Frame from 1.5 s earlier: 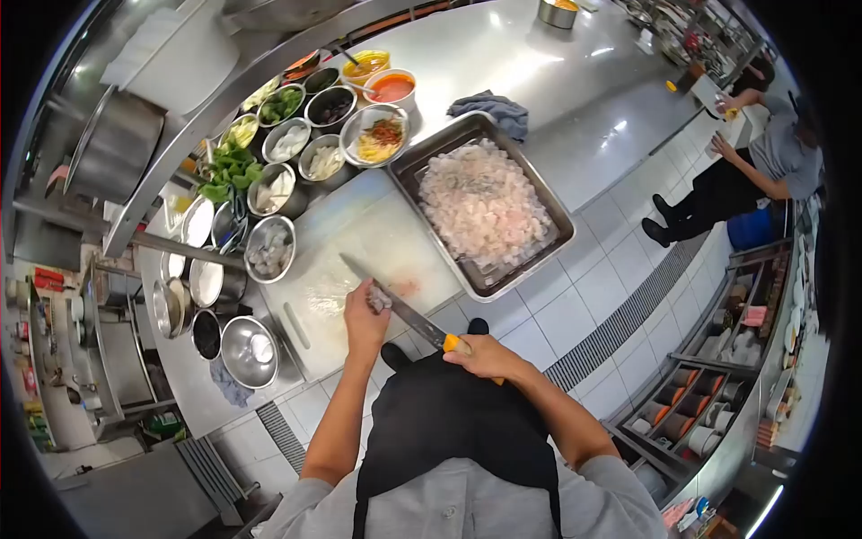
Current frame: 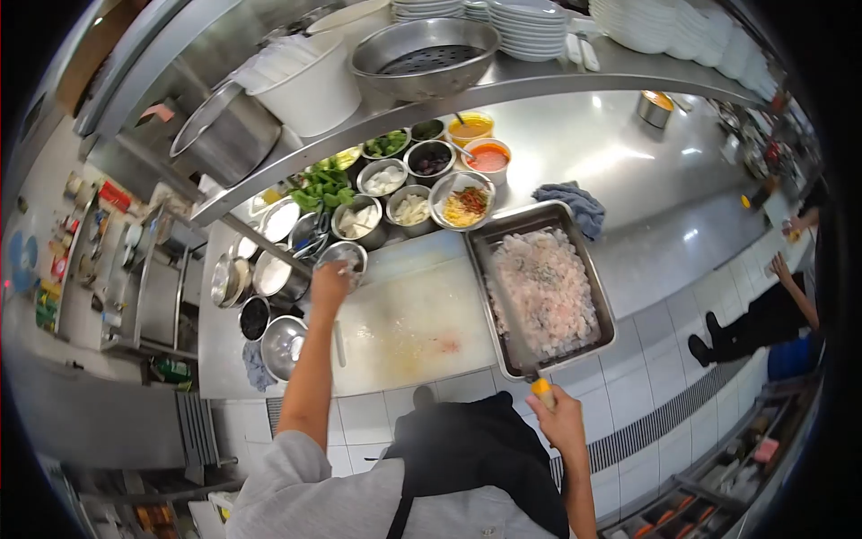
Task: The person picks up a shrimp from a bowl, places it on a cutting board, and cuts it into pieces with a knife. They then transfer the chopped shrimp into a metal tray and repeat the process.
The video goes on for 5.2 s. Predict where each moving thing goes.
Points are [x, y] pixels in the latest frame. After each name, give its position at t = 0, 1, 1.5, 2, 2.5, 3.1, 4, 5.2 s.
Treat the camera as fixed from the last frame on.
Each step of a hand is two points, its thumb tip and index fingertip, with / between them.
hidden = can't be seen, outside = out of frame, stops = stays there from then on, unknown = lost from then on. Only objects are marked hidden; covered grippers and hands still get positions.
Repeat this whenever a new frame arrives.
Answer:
long knife with yellow handle: [519, 340] [458, 333] [446, 315] [456, 336] [446, 320] [445, 326] stops
raw peeled shrimp: [349, 274] [442, 345] stops
left hand: [347, 273]/[345, 262] [432, 353]/[442, 344] [435, 350]/[444, 341] [440, 347]/[446, 340] [441, 350]/[445, 342] [441, 351]/[443, 344] [433, 347]/[438, 341] [432, 346]/[434, 342]
right hand: [529, 400]/[540, 396] [464, 377]/[484, 374] [459, 356]/[476, 352] [468, 375]/[484, 370] [461, 362]/[476, 355] [458, 369]/[475, 369] [451, 371]/[472, 368] [451, 370]/[467, 368]

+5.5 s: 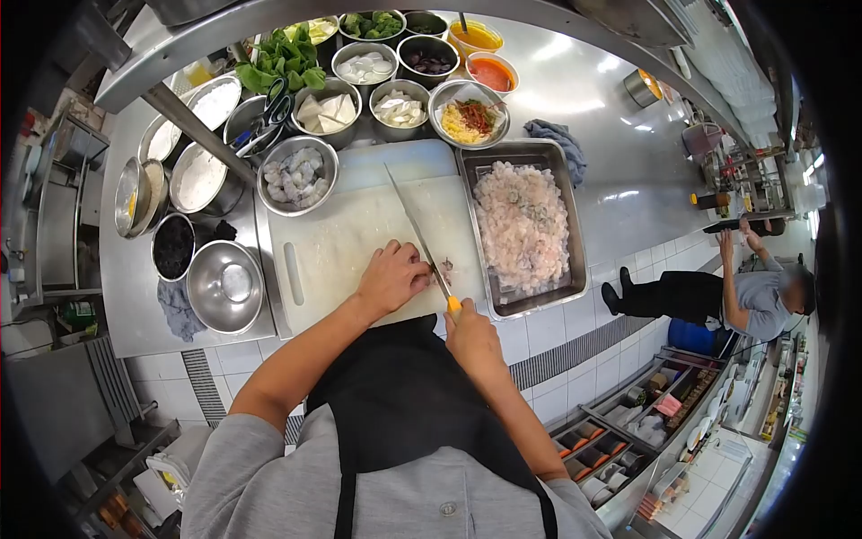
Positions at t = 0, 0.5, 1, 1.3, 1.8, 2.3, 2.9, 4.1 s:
long knife with yellow handle: [431, 263] [423, 249] [429, 251] [429, 265] [416, 246] [413, 240] [417, 258] [432, 248]
raw peeled shrimp: [432, 274] [432, 274] [430, 276] [430, 277] [430, 276] [423, 277] [392, 266] [442, 272]
left hand: [423, 280]/[424, 275] [422, 278]/[424, 272] [420, 282]/[424, 277] [418, 283]/[423, 276] [419, 281]/[423, 274] [416, 284]/[422, 276] [388, 273]/[393, 261] [426, 282]/[435, 274]
right hand: [443, 311]/[459, 306] [434, 296]/[450, 292] [442, 301]/[460, 296] [442, 315]/[461, 311] [429, 294]/[447, 291] [427, 289]/[445, 270] [426, 308]/[443, 301] [444, 293]/[460, 291]

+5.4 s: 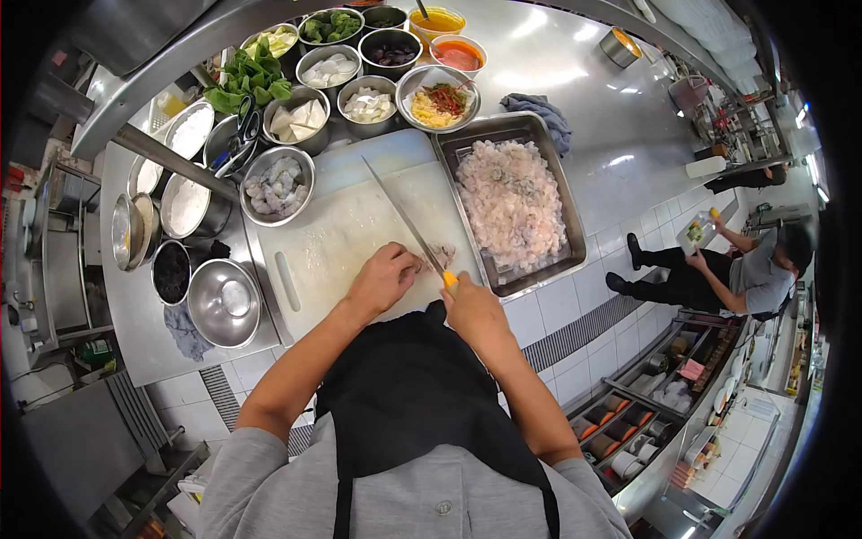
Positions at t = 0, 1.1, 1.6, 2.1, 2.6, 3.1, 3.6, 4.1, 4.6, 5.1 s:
long knife with yellow handle: [422, 243] [409, 238] [406, 233] [415, 236] [411, 238] [414, 244] [416, 251] [404, 231] [406, 237] [423, 237]
right hand: [444, 293]/[461, 282] [428, 291]/[444, 283] [426, 287]/[443, 276] [435, 283]/[451, 277] [434, 290]/[451, 280] [438, 295]/[454, 284] [434, 299]/[450, 291] [424, 279]/[439, 271] [429, 289]/[444, 279] [439, 285]/[455, 279]

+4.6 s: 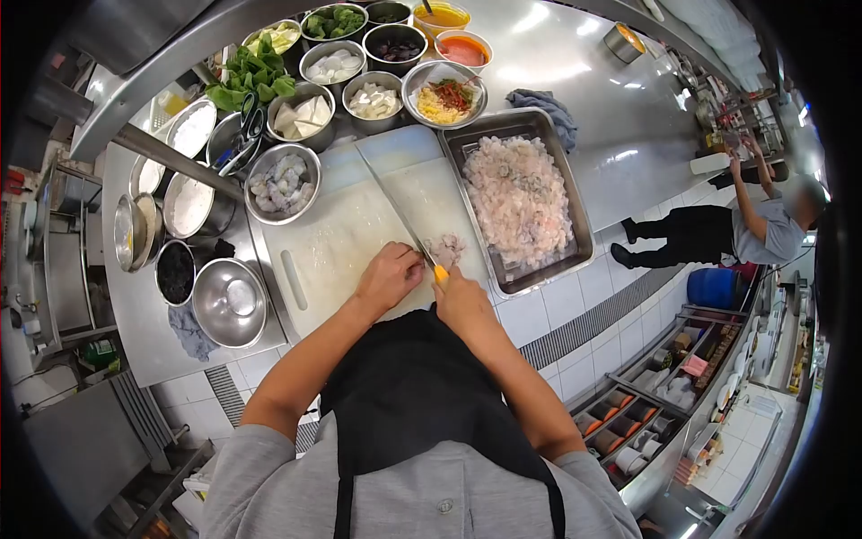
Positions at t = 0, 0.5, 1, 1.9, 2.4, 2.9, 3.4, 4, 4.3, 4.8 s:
long knife with yellow handle: [414, 234] [431, 234] [421, 235] [413, 232] [416, 244] [406, 230] [430, 231] [416, 248] [403, 230] [413, 248]

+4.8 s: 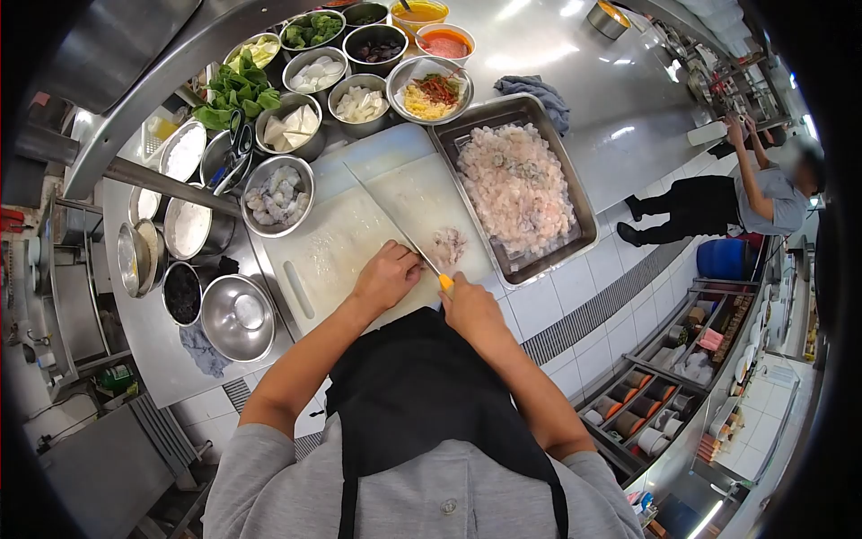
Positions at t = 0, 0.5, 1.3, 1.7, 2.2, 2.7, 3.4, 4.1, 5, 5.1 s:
long knife with yellow handle: [414, 247] [403, 233] [400, 233] [422, 235] [422, 247] [426, 249] [466, 267] [471, 276] [531, 223] [547, 217]
raw peeled shrimp: [444, 248] [445, 248] [443, 249] [461, 252] [464, 250] [464, 246] [475, 256] [439, 246] [508, 216] [515, 220]
left hand: [416, 271]/[419, 264] [413, 270]/[415, 267] [410, 274]/[412, 270] [427, 246]/[427, 239] [456, 237]/[455, 228] [441, 228]/[445, 220] [435, 208]/[448, 201] [431, 284]/[419, 223] [496, 213]/[499, 176] [493, 203]/[501, 169]
right hand: [441, 293]/[456, 283] [428, 279]/[443, 268] [421, 281]/[437, 270] [455, 290]/[466, 273] [469, 293]/[470, 278] [472, 294]/[473, 279] [484, 308]/[495, 300] [483, 316]/[491, 318] [537, 279]/[548, 278] [550, 270]/[560, 270]

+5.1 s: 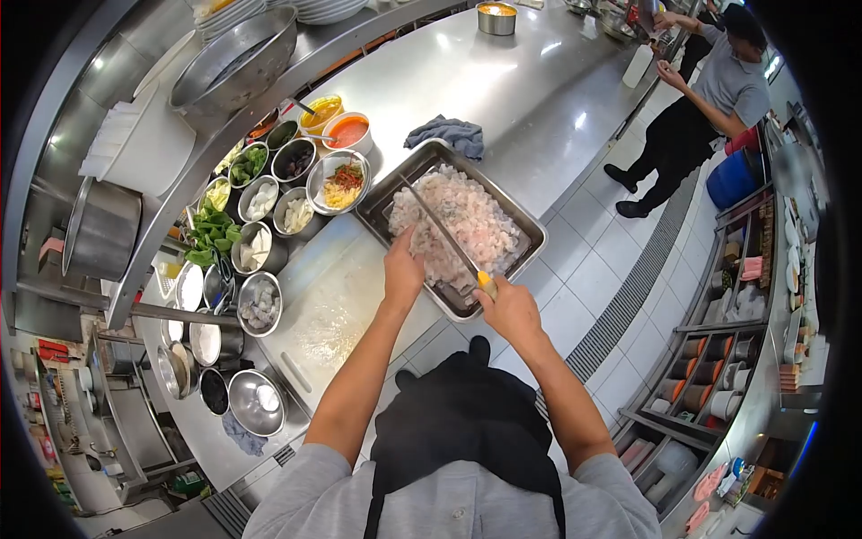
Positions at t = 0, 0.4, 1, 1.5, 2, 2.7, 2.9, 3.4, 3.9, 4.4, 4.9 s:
long knife with yellow handle: [457, 247] [470, 243] [427, 271] [386, 310] [396, 302] [383, 299] [381, 302] [380, 303] [371, 298] stops
raw peeled shrimp: hidden hidden hidden hidden [334, 311] [377, 318] stops
left hand: [416, 254]/[409, 222] [431, 263]/[431, 231] [280, 290]/[275, 283] [274, 288]/[265, 282] [324, 301]/[320, 300] [378, 326]/[377, 312] stops
right hand: [478, 293]/[495, 288] [488, 291]/[502, 290] [457, 325]/[467, 325] [413, 344]/[430, 337] [422, 342]/[439, 342] [416, 332]/[428, 319] [419, 338]/[429, 324] [413, 337]/[424, 324] [404, 328]/[412, 317] stops

